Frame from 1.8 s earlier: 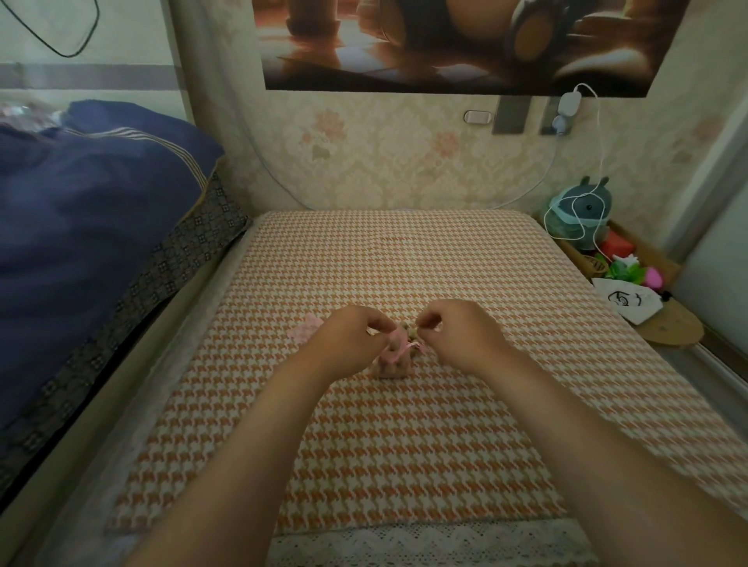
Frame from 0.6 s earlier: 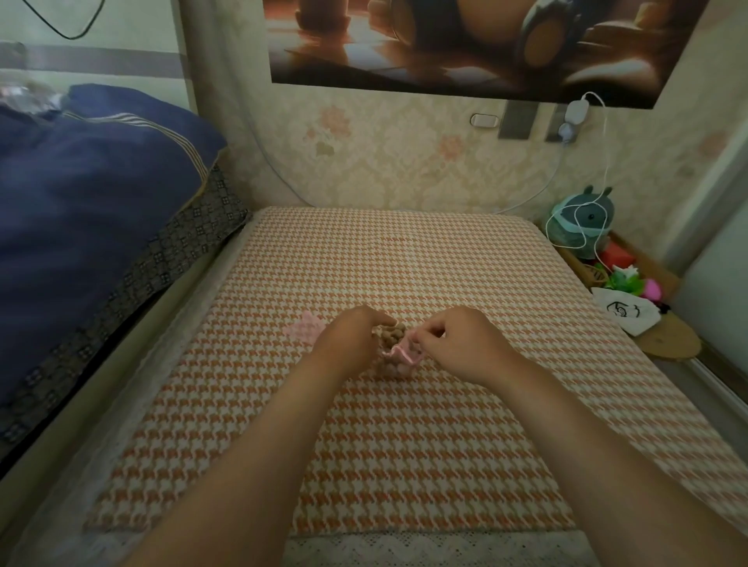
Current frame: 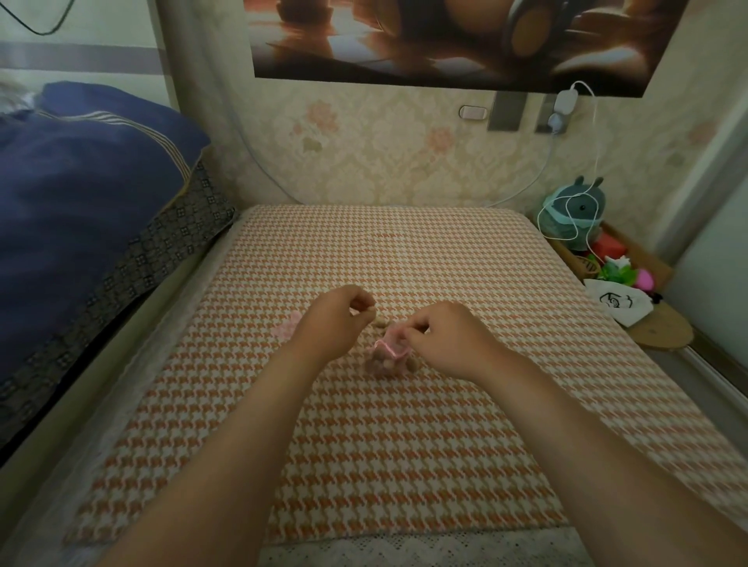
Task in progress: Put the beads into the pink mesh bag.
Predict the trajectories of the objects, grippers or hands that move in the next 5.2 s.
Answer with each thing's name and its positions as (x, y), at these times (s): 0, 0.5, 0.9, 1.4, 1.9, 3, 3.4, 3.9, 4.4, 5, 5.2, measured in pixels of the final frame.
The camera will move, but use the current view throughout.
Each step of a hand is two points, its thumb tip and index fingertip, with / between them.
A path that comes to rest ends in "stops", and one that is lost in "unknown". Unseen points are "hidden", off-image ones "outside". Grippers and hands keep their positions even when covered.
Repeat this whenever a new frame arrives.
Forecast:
left hand: (374, 310)/(372, 304) (394, 331)/(399, 326) (381, 329)/(384, 323) (384, 330)/(388, 324) (383, 336)/(389, 325) (401, 370)/(393, 337) (397, 360)/(393, 330) (389, 367)/(390, 346) (390, 356)/(394, 317) (377, 328)/(388, 328) (377, 330)/(390, 326)
right hand: (406, 328)/(402, 347) (404, 335)/(390, 347) (421, 323)/(409, 319) (410, 352)/(412, 362) (380, 323)/(378, 319) (390, 336)/(374, 334) (393, 347)/(373, 333) (397, 339)/(377, 333) (396, 348)/(379, 345) (438, 344)/(423, 339) (432, 346)/(416, 344)

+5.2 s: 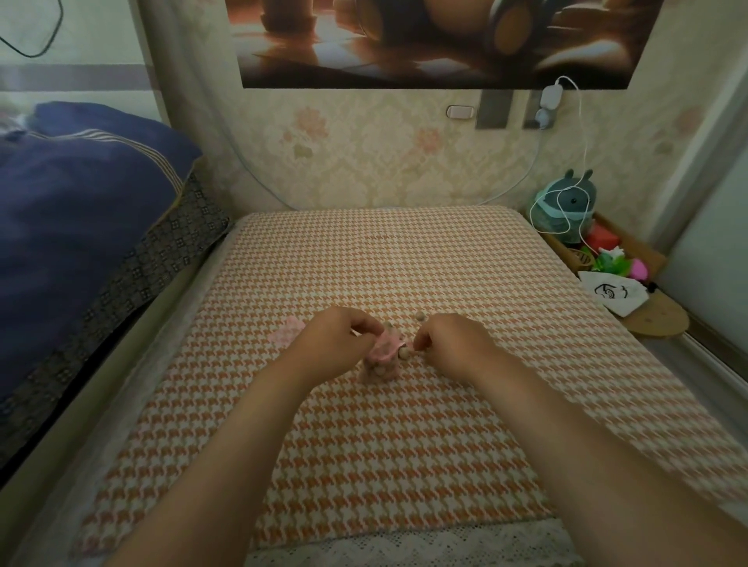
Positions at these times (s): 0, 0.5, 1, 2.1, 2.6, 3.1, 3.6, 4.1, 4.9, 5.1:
left hand: (370, 332)/(383, 328) (366, 327)/(384, 327) (368, 338)/(377, 314) (384, 352)/(379, 338) (381, 351)/(388, 338) (388, 359)/(389, 336) (396, 371)/(388, 350) (383, 368)/(384, 348) (377, 364)/(377, 342) (374, 361)/(381, 341)
right hand: (427, 345)/(412, 343) (372, 329)/(375, 324) (379, 345)/(366, 347) (388, 328)/(374, 327) (387, 335)/(375, 337) (388, 348)/(387, 349) (378, 340)/(380, 316) (381, 346)/(374, 340) (373, 351)/(366, 348) (377, 347)/(364, 343)

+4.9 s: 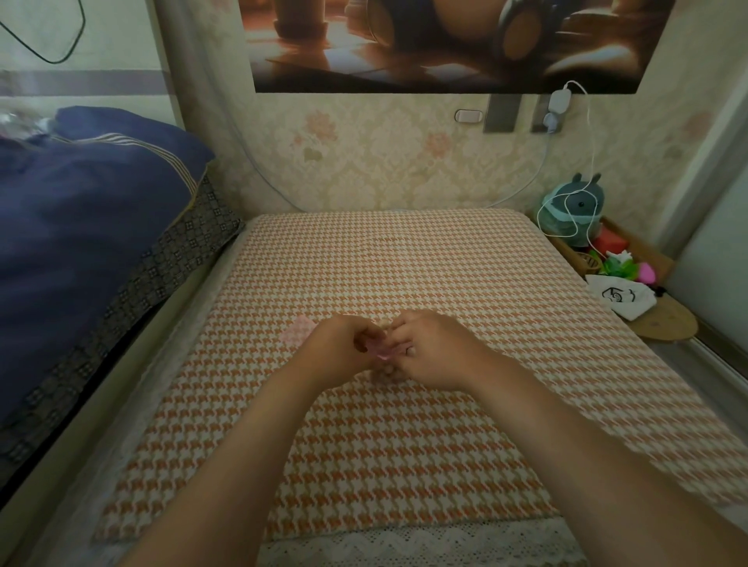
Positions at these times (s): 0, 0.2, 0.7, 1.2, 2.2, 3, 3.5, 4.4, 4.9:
pink mesh bag with beads: (387, 358) (390, 358) (390, 357) (384, 356) (393, 356) (384, 374) (386, 380) stops
left hand: (386, 363)/(387, 342) (384, 360)/(391, 341) (369, 358)/(372, 344) (342, 336)/(342, 349) (391, 347)/(379, 323) (379, 363)/(377, 361) (380, 366)/(378, 374) (370, 372)/(367, 379) (366, 367)/(361, 377)
right hand: (383, 350)/(375, 347) (387, 347)/(374, 343) (403, 350)/(397, 343) (420, 337)/(430, 354) (415, 364)/(417, 372) (393, 375)/(398, 353) (391, 375)/(398, 369) (419, 368)/(414, 378) (423, 369)/(427, 379)

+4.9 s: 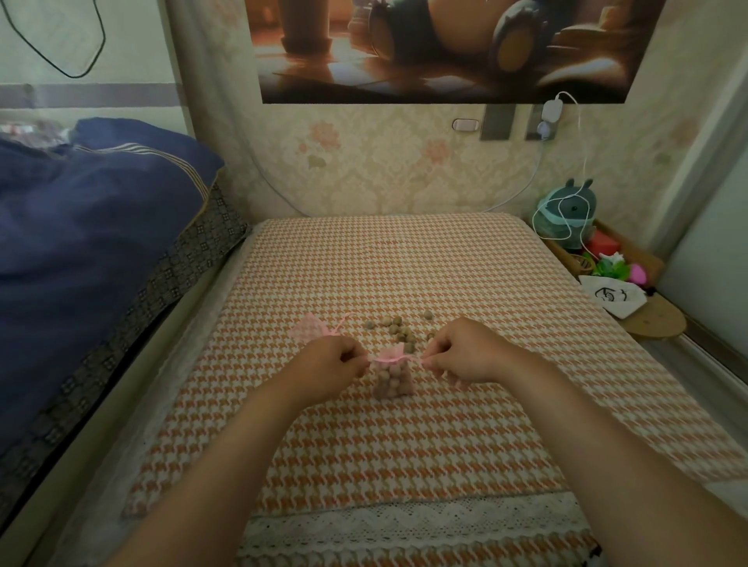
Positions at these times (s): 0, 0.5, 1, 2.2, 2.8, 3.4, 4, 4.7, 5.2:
pink mesh bag with beads: (393, 373) (396, 376) (395, 377) (399, 381) (401, 391) (391, 389) (379, 371) (384, 370) (375, 370)
left hand: (371, 358)/(366, 368) (401, 366)/(390, 364) (400, 373)/(390, 364) (397, 357)/(390, 369) (398, 371)/(394, 379) (392, 359)/(391, 368) (375, 347)/(379, 356) (359, 349)/(360, 363) (337, 340)/(335, 366)
right hand: (424, 361)/(427, 370) (388, 355)/(394, 350) (391, 359)/(400, 356) (401, 346)/(406, 357) (419, 366)/(399, 370) (407, 382)/(401, 373) (424, 352)/(431, 351) (412, 355)/(406, 355) (423, 356)/(421, 371)

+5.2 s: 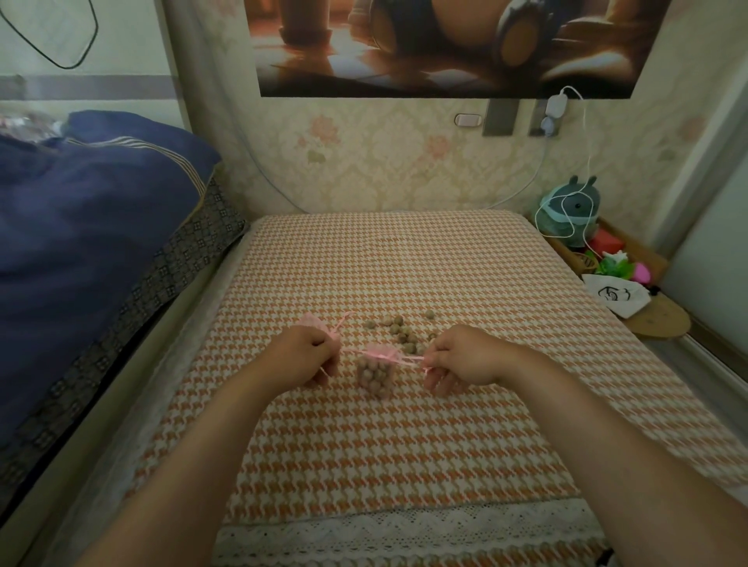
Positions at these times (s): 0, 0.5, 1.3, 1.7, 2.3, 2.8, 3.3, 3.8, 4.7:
pink mesh bag with beads: (376, 372) (371, 373) (365, 372) (371, 394) (376, 401) (379, 411) (373, 405) (371, 401) (384, 393)
left hand: (337, 341)/(336, 368) (336, 336)/(337, 354) (329, 333)/(326, 344) (365, 340)/(368, 358) (383, 351)/(392, 369) (371, 342)/(381, 371) (378, 389)/(371, 390) (370, 389)/(364, 375) (380, 366)/(383, 355)
right hand: (426, 357)/(424, 373) (404, 354)/(395, 362) (428, 372)/(423, 384) (401, 355)/(401, 364) (393, 362)/(377, 366) (377, 370)/(385, 379) (398, 375)/(399, 383) (398, 386)/(405, 393) (392, 362)/(388, 369)

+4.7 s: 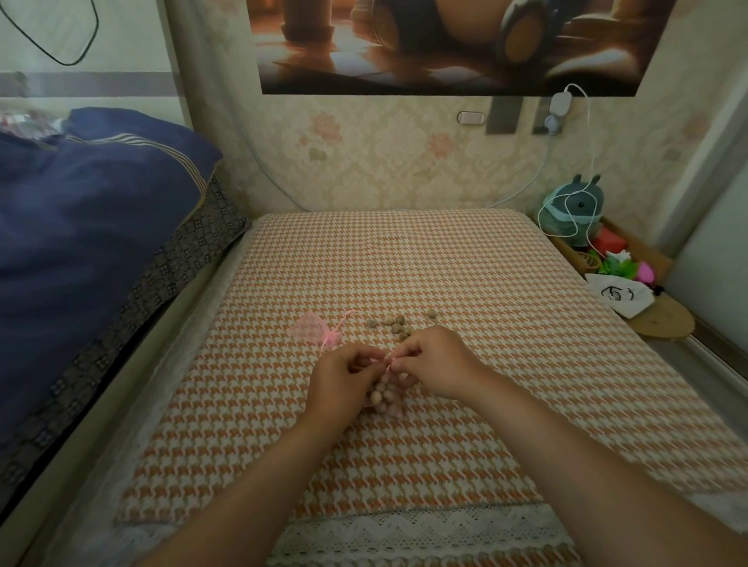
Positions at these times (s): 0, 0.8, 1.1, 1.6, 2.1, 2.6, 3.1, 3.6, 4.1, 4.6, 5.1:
pink mesh bag with beads: (386, 393) (386, 401) (390, 397) (400, 398) (403, 406) (404, 408) (411, 412) (407, 416) (406, 408) (408, 379) (403, 383)
left hand: (382, 365)/(385, 355) (400, 372)/(386, 344) (393, 366)/(384, 351) (393, 367)/(390, 363) (401, 379)/(405, 373) (396, 367)/(401, 375) (404, 379)/(412, 380) (399, 385)/(395, 393) (381, 372)/(387, 394) (385, 370)/(388, 380) (369, 364)/(370, 374)
right hand: (393, 362)/(390, 369) (385, 366)/(380, 366) (389, 356)/(386, 359) (392, 369)/(393, 371) (411, 378)/(409, 382) (408, 375)/(410, 386) (414, 383)/(414, 398) (410, 388)/(405, 398) (419, 390)/(426, 394) (424, 358)/(423, 366) (420, 365)/(421, 372)

